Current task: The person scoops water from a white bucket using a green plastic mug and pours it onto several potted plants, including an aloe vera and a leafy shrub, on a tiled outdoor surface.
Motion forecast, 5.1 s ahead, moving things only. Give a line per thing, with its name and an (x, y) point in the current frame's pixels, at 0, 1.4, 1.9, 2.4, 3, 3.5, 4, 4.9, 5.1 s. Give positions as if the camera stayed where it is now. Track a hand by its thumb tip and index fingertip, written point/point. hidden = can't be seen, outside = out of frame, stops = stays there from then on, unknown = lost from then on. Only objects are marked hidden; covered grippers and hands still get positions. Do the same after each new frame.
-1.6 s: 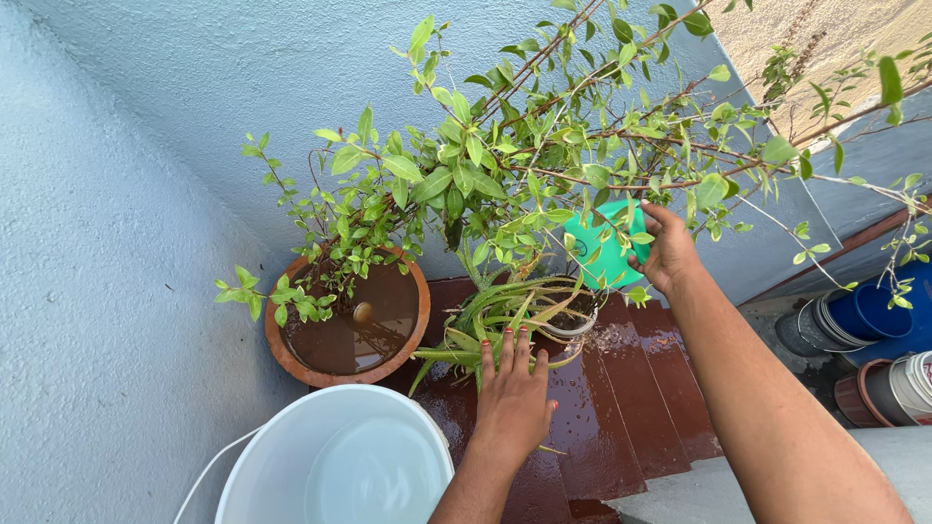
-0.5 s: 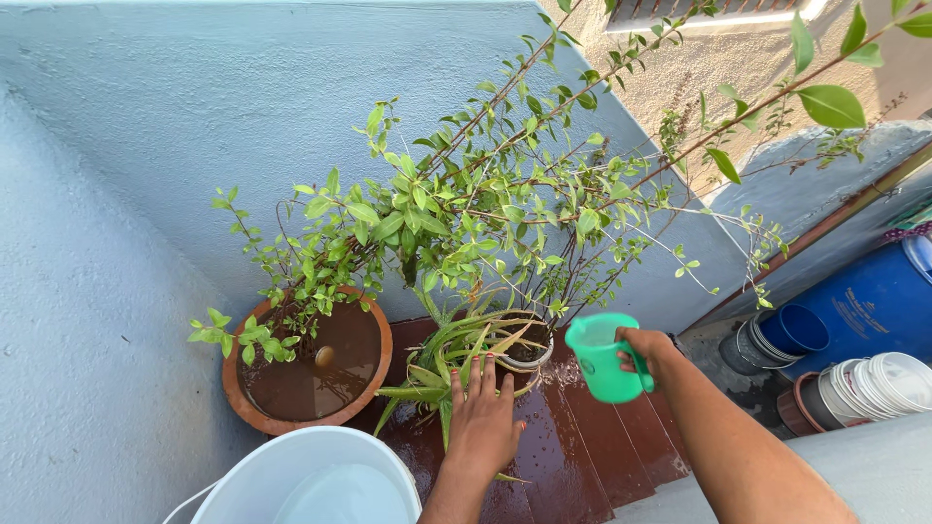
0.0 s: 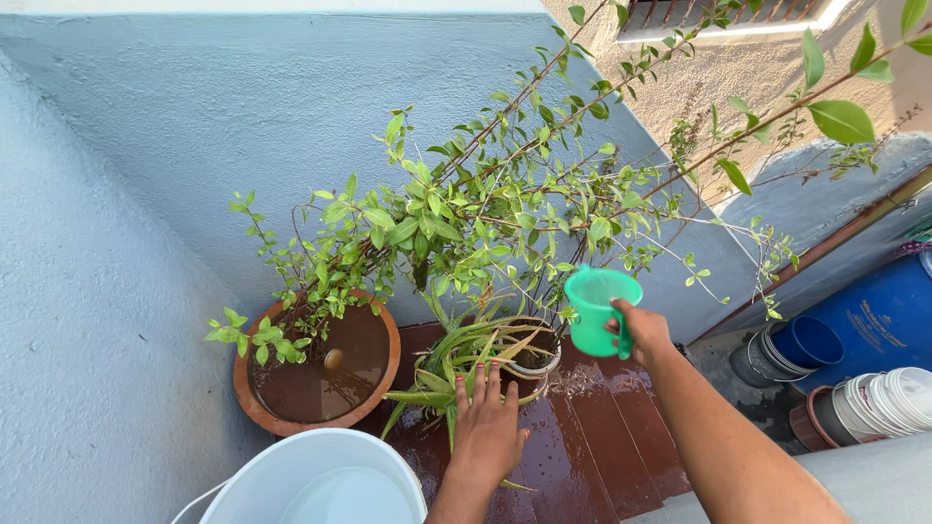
green plastic mug: (601, 311) (596, 372) (606, 308) (596, 335) (602, 394) (608, 307) (602, 301) (612, 263) (613, 276)
left hand: (525, 434)/(509, 381) (524, 434)/(508, 382) (526, 435)/(510, 383) (525, 435)/(509, 383) (525, 434)/(509, 382) (524, 436)/(509, 383) (525, 440)/(510, 387) (531, 442)/(519, 368) (511, 412)/(508, 373)
right hand: (614, 303)/(615, 311) (599, 338)/(602, 350) (616, 303)/(617, 318) (608, 321)/(610, 333) (608, 355)/(610, 365) (619, 308)/(618, 319) (616, 293)/(617, 308) (624, 268)/(622, 276) (623, 279)/(617, 291)

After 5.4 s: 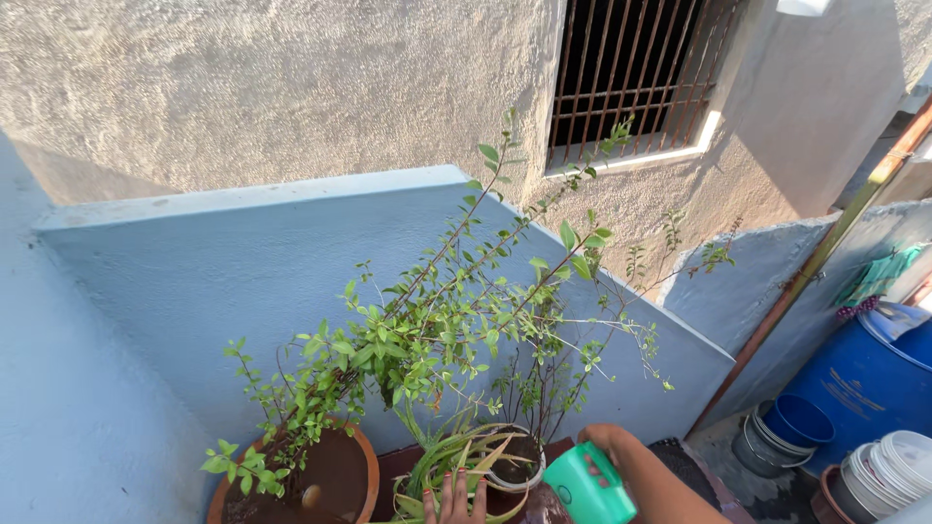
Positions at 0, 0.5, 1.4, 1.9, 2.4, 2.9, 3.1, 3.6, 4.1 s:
green plastic mug: (588, 486) (547, 358) (583, 436) (614, 361) (607, 469) (597, 447) (604, 496) (589, 504) (482, 507)
right hand: (572, 438)/(580, 452) (567, 352)/(564, 360) (580, 411)/(581, 421) (604, 377)/(623, 378) (613, 419)/(618, 434) (596, 431)/(606, 440) (598, 449)/(605, 456) (574, 471)/(582, 474) (468, 488)/(504, 481)

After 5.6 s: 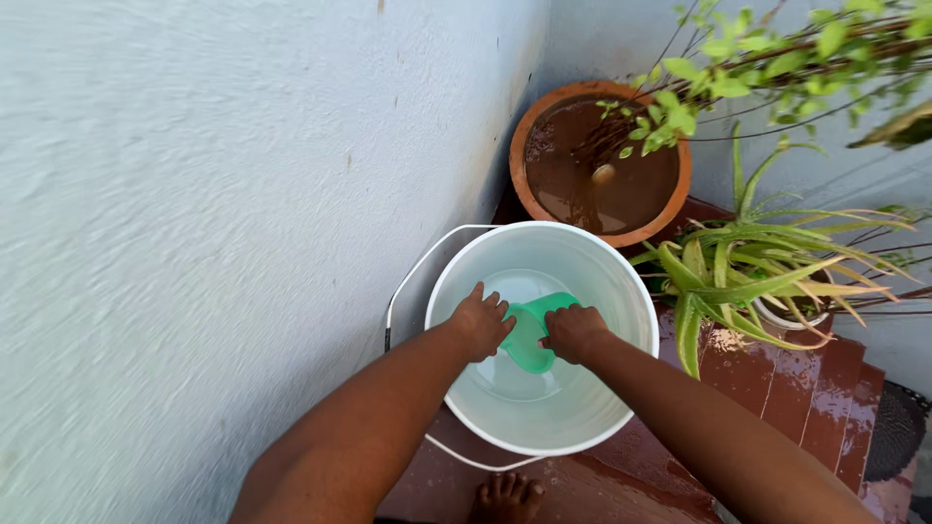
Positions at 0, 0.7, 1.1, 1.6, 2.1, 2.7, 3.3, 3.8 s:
green plastic mug: (534, 330) (499, 378) (467, 367) (538, 320) (614, 334) (733, 329) (844, 263) (873, 267)
left hand: (491, 352)/(511, 316) (460, 416)/(480, 378) (457, 417)/(467, 409) (524, 364)/(531, 355) (612, 372)/(614, 365) (654, 363)/(642, 300) (673, 293)/(642, 243) (684, 273)/(651, 229)
right hand: (541, 346)/(561, 329) (510, 377)/(521, 361) (495, 371)/(509, 374) (612, 308)/(587, 326) (653, 345)/(621, 346) (746, 327)/(773, 343) (848, 274)/(912, 286) (888, 275)/(931, 295)

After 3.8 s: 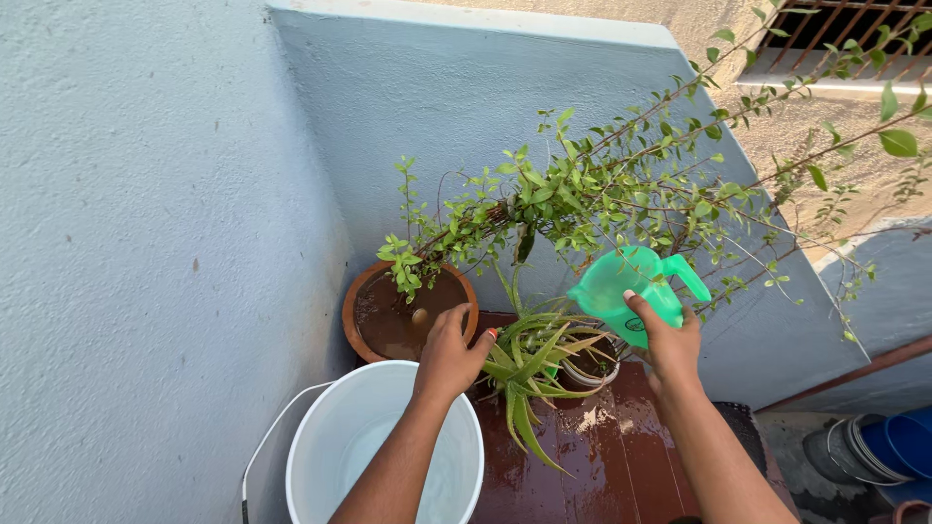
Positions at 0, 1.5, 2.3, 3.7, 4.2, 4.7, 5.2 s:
green plastic mug: (631, 294) (637, 287) (586, 283) (576, 281) (580, 281) (607, 277) (601, 280)
left hand: (491, 335)/(465, 305) (493, 338)/(470, 313) (476, 335)/(457, 318) (477, 342)/(458, 322) stops
right hand: (630, 301)/(680, 303) (634, 296)/(690, 298) (579, 297)/(636, 282) (566, 300)/(626, 283) (569, 298)/(629, 284) (594, 289)/(660, 287) (588, 290)/(654, 286)

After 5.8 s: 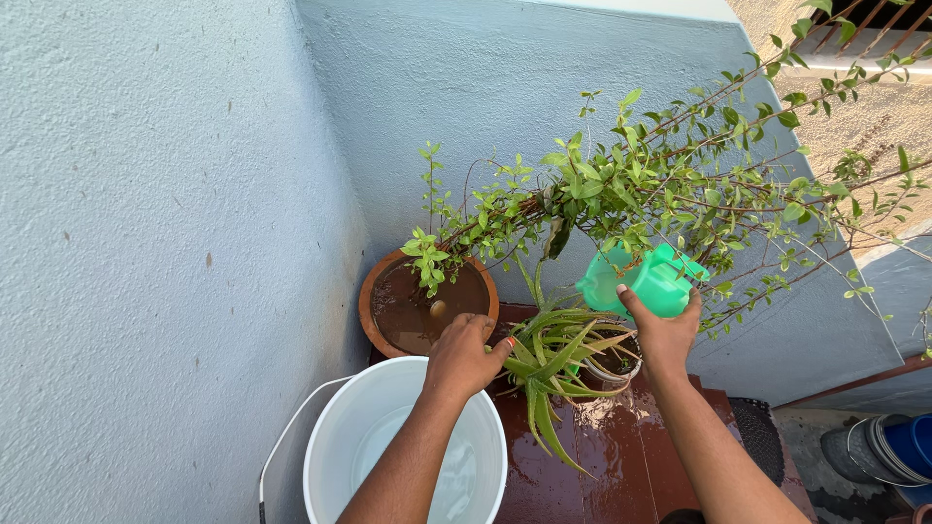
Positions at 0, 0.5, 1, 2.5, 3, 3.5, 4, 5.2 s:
green plastic mug: (638, 281) (669, 283) (696, 295) (758, 315) (767, 319) (727, 307) (706, 294) (676, 286)
left hand: (507, 347)/(486, 326) (514, 348)/(492, 325) (546, 348)/(525, 324) (570, 366)/(548, 327) (577, 381)/(557, 334) (574, 380)/(556, 335) (555, 380)/(537, 337) (543, 376)/(526, 334)
right hand: (622, 292)/(697, 291) (653, 292)/(729, 300) (682, 304)/(757, 310) (743, 318)/(825, 343) (750, 321)/(833, 351) (708, 316)/(791, 328) (684, 305)/(765, 312) (655, 300)/(737, 296)

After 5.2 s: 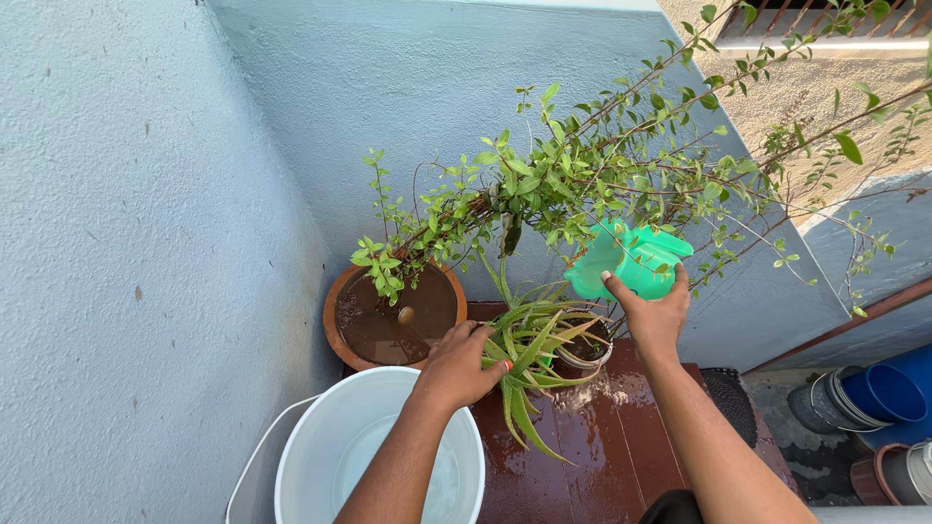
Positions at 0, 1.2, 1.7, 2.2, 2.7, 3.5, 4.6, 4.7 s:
green plastic mug: (625, 263) (623, 271) (642, 272) (624, 287) (607, 296) (645, 263) (682, 257) (683, 264)
left hand: (505, 365)/(486, 326) (524, 362)/(502, 323) (530, 364)/(509, 324) (525, 362)/(505, 314) (522, 360)/(501, 314) (513, 362)/(492, 313) stops
right hand: (606, 279)/(682, 267) (607, 293)/(684, 268) (626, 295)/(704, 269) (619, 310)/(681, 273) (603, 322)/(666, 276) (621, 282)/(708, 264) (681, 268)/(730, 274) (690, 267)/(730, 284)

